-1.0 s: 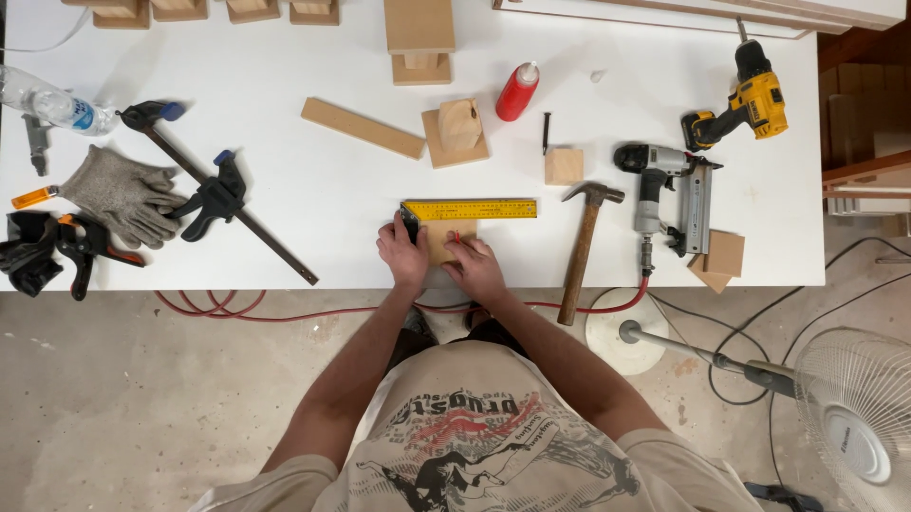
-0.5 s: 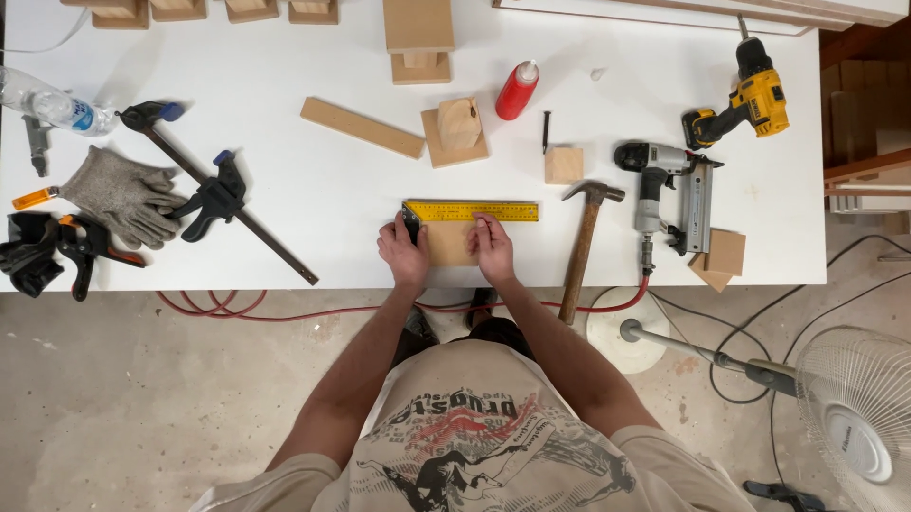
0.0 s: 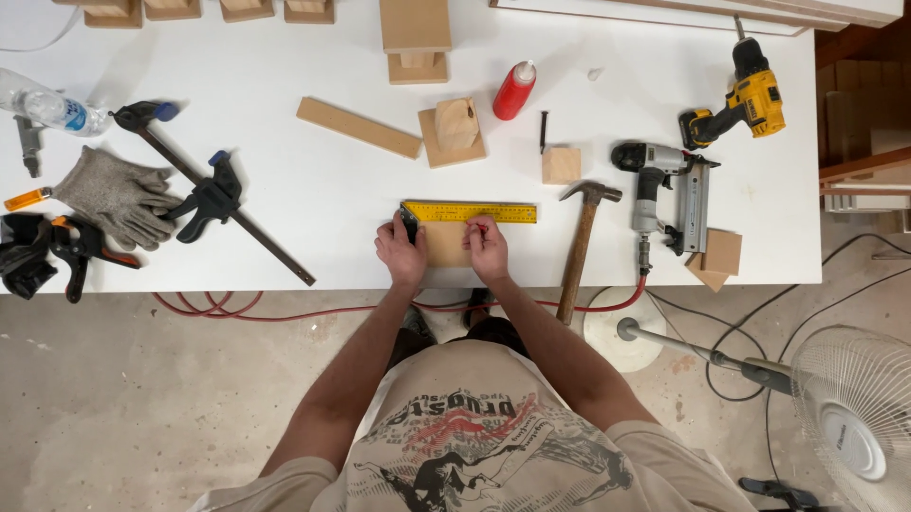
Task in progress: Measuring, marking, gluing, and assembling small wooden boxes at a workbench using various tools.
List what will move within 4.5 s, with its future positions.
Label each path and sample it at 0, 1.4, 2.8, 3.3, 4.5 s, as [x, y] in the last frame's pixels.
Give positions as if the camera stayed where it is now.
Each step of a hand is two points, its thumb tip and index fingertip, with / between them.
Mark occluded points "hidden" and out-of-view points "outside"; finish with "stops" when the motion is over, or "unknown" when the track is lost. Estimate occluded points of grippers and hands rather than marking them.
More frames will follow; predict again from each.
short red pencil: [474, 232] [446, 229] [456, 225] [447, 222] [454, 227]
right hand: [477, 224]/[470, 222] [442, 226]/[437, 219] [448, 222]/[441, 215] [445, 218]/[443, 216] [452, 223]/[445, 217]

